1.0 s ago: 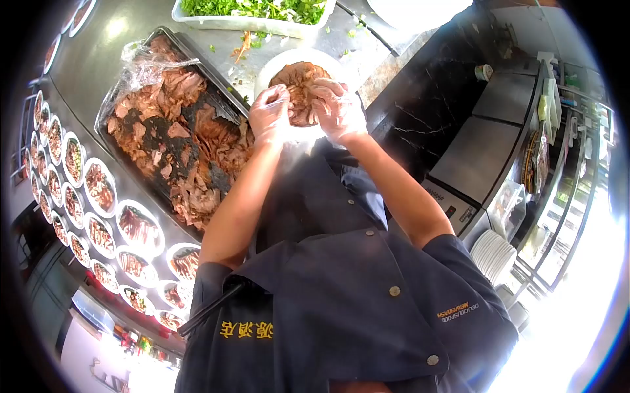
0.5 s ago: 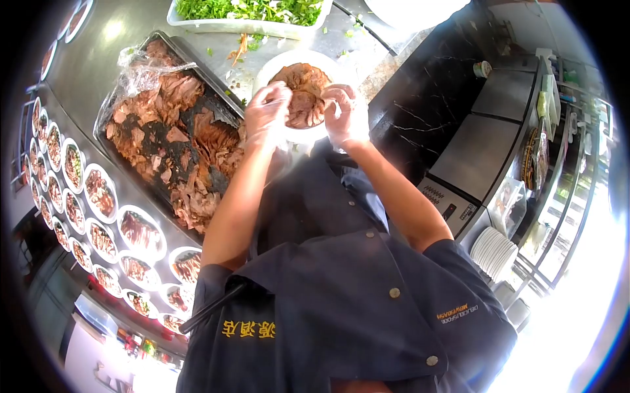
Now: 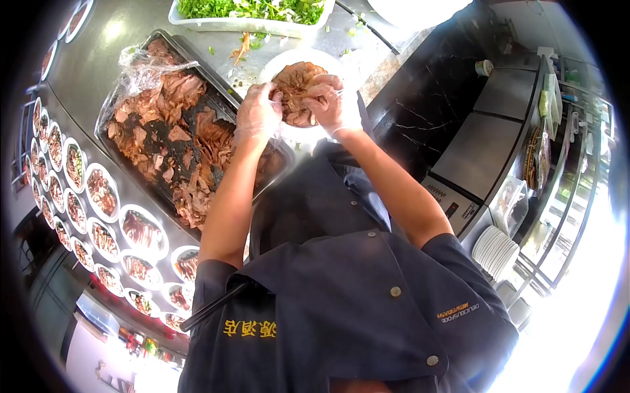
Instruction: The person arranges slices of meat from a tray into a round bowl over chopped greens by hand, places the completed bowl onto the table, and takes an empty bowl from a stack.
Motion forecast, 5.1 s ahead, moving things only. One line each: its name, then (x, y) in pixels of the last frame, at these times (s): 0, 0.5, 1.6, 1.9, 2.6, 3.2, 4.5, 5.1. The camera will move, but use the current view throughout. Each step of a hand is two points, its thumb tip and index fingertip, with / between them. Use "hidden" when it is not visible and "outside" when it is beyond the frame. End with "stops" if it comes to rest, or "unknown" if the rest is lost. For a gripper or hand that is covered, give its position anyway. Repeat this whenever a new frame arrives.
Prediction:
slice of cooked meat: (314, 93) (331, 91) (315, 85) (311, 89) (301, 95) hidden hidden hidden
left hand: (279, 93)/(272, 84) (270, 100)/(268, 85) (284, 100)/(281, 81) (297, 95)/(290, 86) (287, 103)/(283, 96) (294, 75)/(290, 62) (274, 64)/(287, 59) (270, 91)/(282, 68)
right hand: (307, 101)/(310, 89) (338, 92)/(342, 88) (317, 93)/(319, 84) (321, 90)/(321, 79) (313, 92)/(320, 79) (306, 79)/(303, 64) (326, 65)/(319, 66) (352, 97)/(353, 91)

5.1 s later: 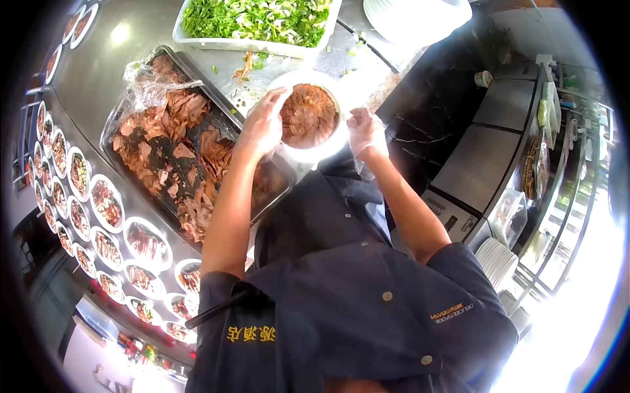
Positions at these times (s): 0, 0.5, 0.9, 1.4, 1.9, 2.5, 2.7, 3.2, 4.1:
white bowl of sliced meat: (306, 116) (301, 116) (287, 110) (147, 50) (153, 26) (143, 26) stops
empty white bowl: (431, 14) (431, 14) (431, 14) (431, 14) (431, 14) outside outside outside (373, 105)
left hand: (273, 113)/(284, 91) (226, 164)/(217, 144) (223, 204)/(191, 195) (232, 200)/(204, 194) (234, 197)/(207, 189) (234, 198)/(206, 192) (235, 199)/(207, 194) (234, 202)/(208, 194) (238, 189)/(220, 172)
right hand: (351, 118)/(352, 112) (328, 126)/(329, 130) (331, 122)/(329, 120) (175, 51)/(172, 44) (162, 55)/(165, 45) (440, 17)/(457, 19) (451, 3)/(452, 10) outside (401, 109)/(402, 107)

